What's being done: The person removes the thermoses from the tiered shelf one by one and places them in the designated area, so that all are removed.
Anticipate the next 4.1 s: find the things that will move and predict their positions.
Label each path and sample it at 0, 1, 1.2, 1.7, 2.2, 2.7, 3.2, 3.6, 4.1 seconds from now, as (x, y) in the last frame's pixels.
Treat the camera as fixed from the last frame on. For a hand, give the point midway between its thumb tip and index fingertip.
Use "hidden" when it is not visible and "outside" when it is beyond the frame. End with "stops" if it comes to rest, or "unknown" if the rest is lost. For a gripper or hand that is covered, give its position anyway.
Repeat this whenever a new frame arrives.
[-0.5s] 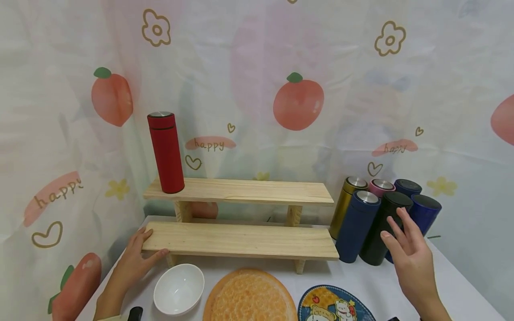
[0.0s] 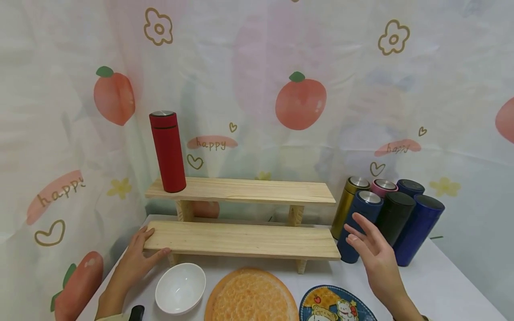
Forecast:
right hand: (360, 222) (297, 220) (284, 218) (261, 212) (244, 199) (229, 188) (221, 174) (213, 161) (205, 149)

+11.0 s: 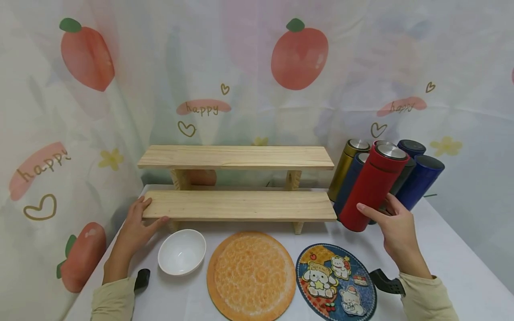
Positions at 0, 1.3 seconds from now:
red thermos: (372, 186) (367, 205)
right hand: (375, 193) (371, 210)

